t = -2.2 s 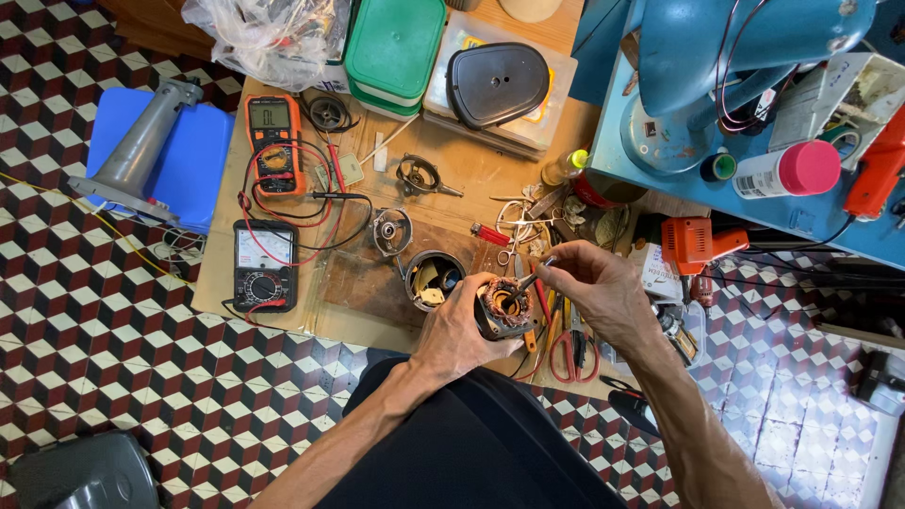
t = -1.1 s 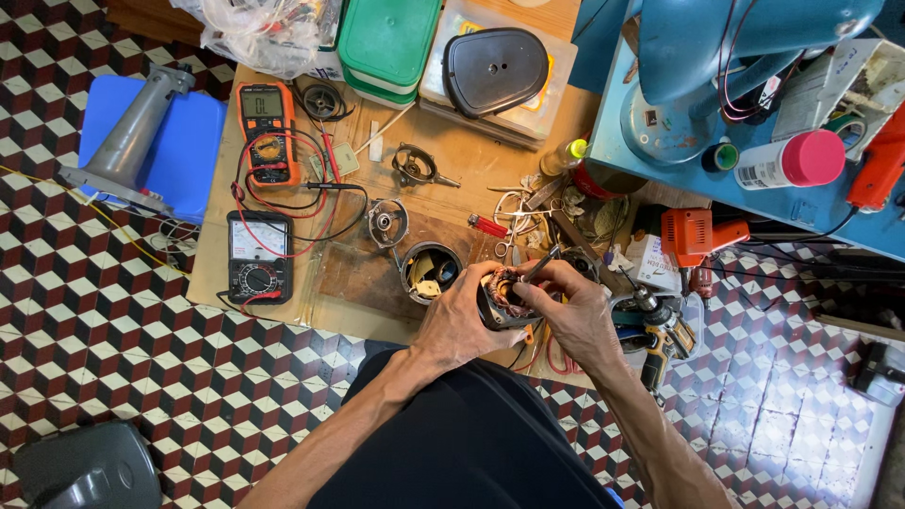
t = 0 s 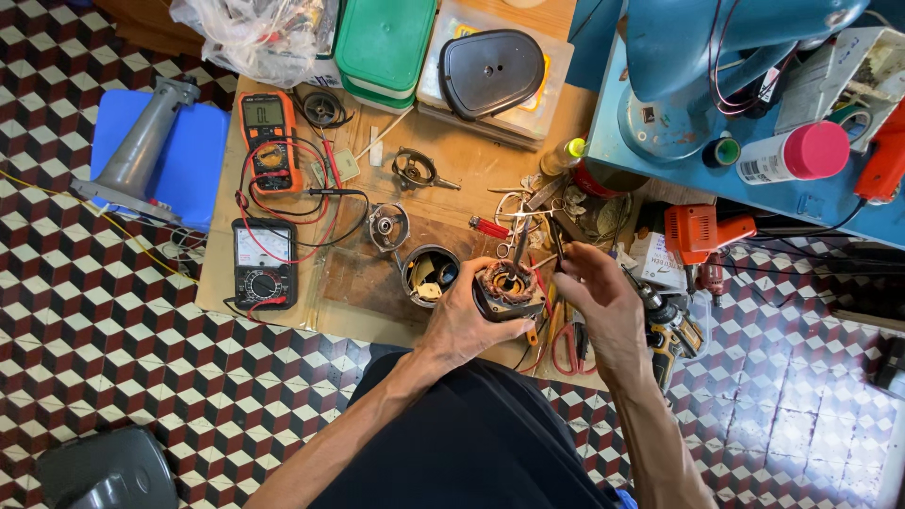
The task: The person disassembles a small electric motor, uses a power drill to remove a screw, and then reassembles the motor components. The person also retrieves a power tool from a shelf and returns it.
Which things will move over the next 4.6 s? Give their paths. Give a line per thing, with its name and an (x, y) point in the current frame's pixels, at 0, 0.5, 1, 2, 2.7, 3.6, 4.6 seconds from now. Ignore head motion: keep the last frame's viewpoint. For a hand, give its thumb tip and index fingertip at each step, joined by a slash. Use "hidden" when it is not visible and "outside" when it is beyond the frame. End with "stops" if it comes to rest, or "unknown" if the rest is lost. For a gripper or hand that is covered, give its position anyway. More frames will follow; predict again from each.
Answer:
small electric motor with copper windings and shaft: (508, 290) (507, 282) (528, 280) (534, 273) (534, 278) (516, 255) (509, 257)
round metal motor end bracket with side pin: (414, 171) (414, 171) (414, 171) (414, 171) (449, 143) (477, 153) (469, 166)
left hand: (530, 326)/(493, 261) (512, 278)/(495, 263) (539, 291)/(511, 264) (411, 184)/(404, 189) (429, 139)/(425, 156) (456, 136)/(457, 159) (438, 153)/(449, 169)
right hand: (561, 282)/(579, 249) (575, 291)/(556, 273) (581, 299)/(554, 273) (561, 253)/(543, 249) (556, 263)/(542, 260) (526, 242)/(519, 234) (521, 245)/(521, 233)

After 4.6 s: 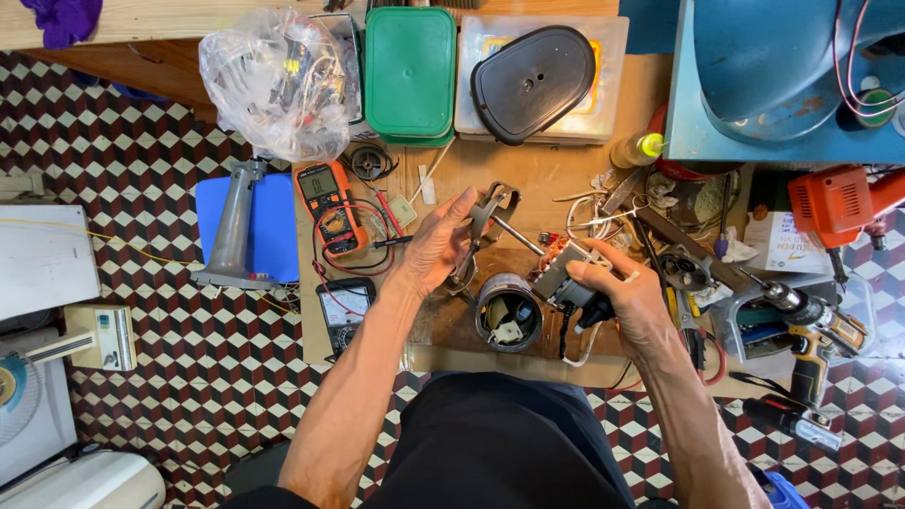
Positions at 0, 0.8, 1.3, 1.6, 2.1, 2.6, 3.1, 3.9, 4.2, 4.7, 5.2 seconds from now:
round metal motor end bracket with side pin: (491, 213) (493, 222) (497, 228) (496, 227) (489, 224) (490, 225) (529, 239) (538, 249) stops
left hand: (466, 193)/(487, 198) (481, 194)/(499, 221) (489, 208)/(504, 224) (484, 206)/(508, 216) (478, 210)/(502, 214) (486, 210)/(504, 215) (532, 242)/(544, 225) (529, 233)/(550, 234) (532, 227)/(549, 238) (544, 237)/(552, 235) (549, 242)/(550, 244)
right hand: (578, 268)/(582, 244) (570, 275)/(572, 249) (577, 259)/(560, 264) (569, 261)/(556, 250) (566, 259)/(554, 265) (562, 262)/(559, 245) (576, 255)/(559, 238) (585, 258)/(564, 245) (586, 263)/(570, 255) (584, 262)/(573, 241) (593, 259)/(572, 254)

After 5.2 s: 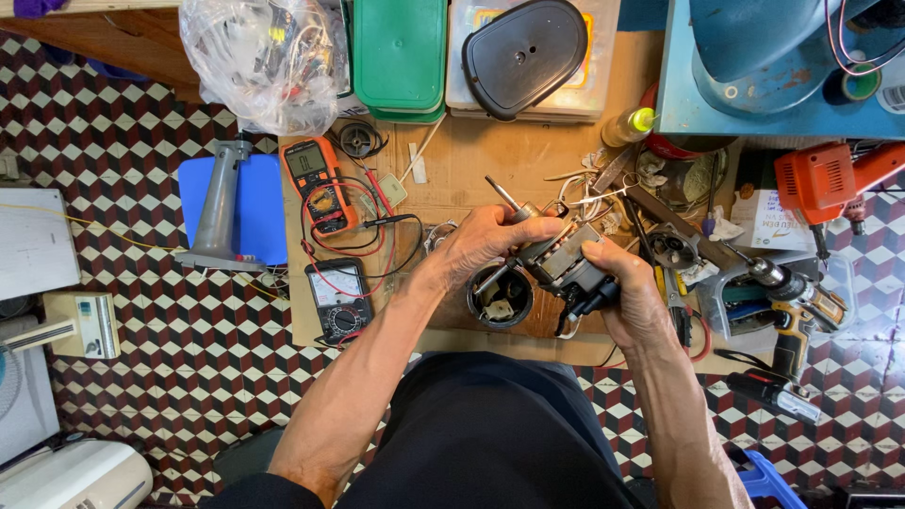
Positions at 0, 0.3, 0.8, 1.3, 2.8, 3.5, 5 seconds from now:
small electric motor with copper windings and shaft: (571, 263) (572, 264) (567, 264) (567, 263) (566, 264) (564, 256) (552, 249)
round metal motor end bracket with side pin: (537, 236) (539, 237) (535, 237) (534, 236) (535, 236) (537, 232) (524, 217)
left hand: (552, 228)/(551, 229) (549, 230)/(555, 230) (544, 225)/(549, 236) (543, 226)/(549, 232) (553, 237)/(560, 223) (537, 265)/(556, 221) (528, 268)/(518, 194)
right hand: (597, 245)/(574, 239) (597, 241)/(570, 240) (587, 245)/(569, 237) (588, 248)/(570, 237) (584, 247)/(573, 230) (561, 269)/(577, 217) (648, 236)/(605, 206)

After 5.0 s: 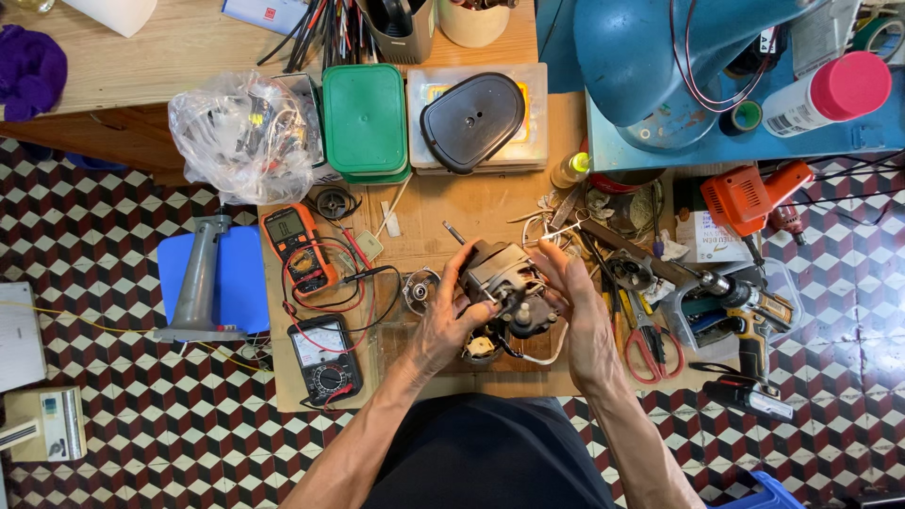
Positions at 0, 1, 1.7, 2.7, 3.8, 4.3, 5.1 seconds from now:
small electric motor with copper windings and shaft: (509, 286) (485, 272) (462, 261) (503, 277) (480, 279) stops
round metal motor end bracket with side pin: (481, 260) (476, 244) hidden (476, 265) (455, 268) stops
yellow and black cordless drill: (754, 308) (754, 308) (754, 308) (754, 272) (663, 352) (660, 337) (656, 335)
left hand: (491, 306)/(473, 240) (476, 289)/(472, 238) (435, 266)/(454, 243) (515, 302)/(481, 246) (493, 305)/(450, 250) (496, 308)/(452, 250) (514, 310)/(446, 250)
right hand: (583, 264)/(549, 242) (546, 268)/(528, 240) (663, 377)/(632, 381) (716, 306)/(737, 300) (642, 329)/(644, 309) (646, 323)/(647, 310) (648, 342)/(651, 316)

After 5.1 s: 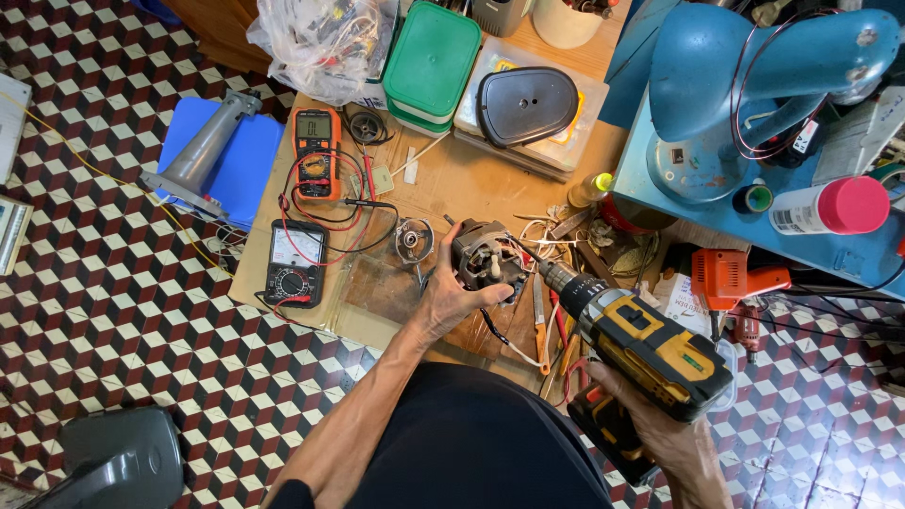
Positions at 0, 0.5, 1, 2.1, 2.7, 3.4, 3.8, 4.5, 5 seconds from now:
small electric motor with copper windings and shaft: (489, 260) (493, 261) (492, 262) (500, 254) (487, 239) (487, 242) stops
yellow and black cordless drill: (641, 349) (649, 347) (647, 346) (649, 358) (609, 344) (591, 327) (598, 335) (598, 334) (596, 326)
left hand: (505, 295)/(462, 222) (505, 297)/(469, 224) (503, 297)/(467, 226) (508, 262)/(500, 235) (496, 226)/(493, 227) (500, 235)/(497, 232) (498, 235)/(492, 233) (499, 235)/(492, 233) (500, 241)/(466, 234)
right hand: (600, 379)/(607, 364) (605, 365)/(609, 355) (602, 367)/(606, 363) (603, 382)/(617, 365) (567, 380)/(575, 368) (553, 358)/(561, 337) (557, 366)/(567, 364) (559, 364)/(568, 353) (557, 359)/(563, 336)

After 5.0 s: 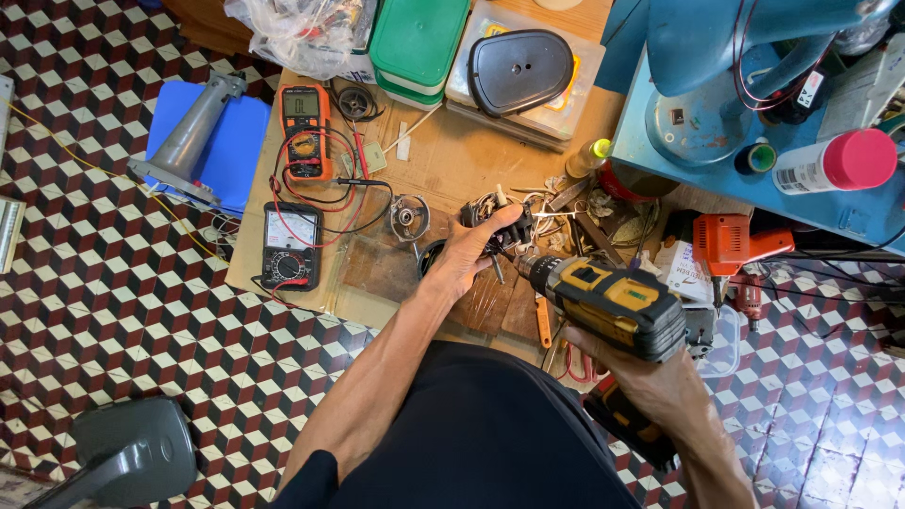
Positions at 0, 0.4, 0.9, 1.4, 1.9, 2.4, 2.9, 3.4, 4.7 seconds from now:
small electric motor with copper windings and shaft: (498, 225) (497, 226) (495, 228) (495, 230) (497, 232) (496, 232) (493, 234) (495, 234) (604, 289)
yellow and black cordless drill: (612, 305) (605, 282) (597, 285) (589, 286) (588, 291) (582, 294) (573, 295) (578, 299) (701, 352)
left hand: (509, 218)/(473, 211) (511, 218)/(508, 210) (509, 223)/(494, 210) (510, 224)/(502, 216) (513, 229)/(486, 216) (511, 229)/(489, 217) (508, 232)/(485, 217) (504, 228)/(495, 219) (634, 335)/(563, 244)
right hand: (572, 338)/(577, 314) (568, 317)/(570, 292) (560, 321)/(565, 292) (554, 321)/(563, 291) (554, 326)/(562, 301) (553, 330)/(556, 297) (570, 337)/(538, 316) (548, 333)/(572, 250) (698, 350)/(690, 355)

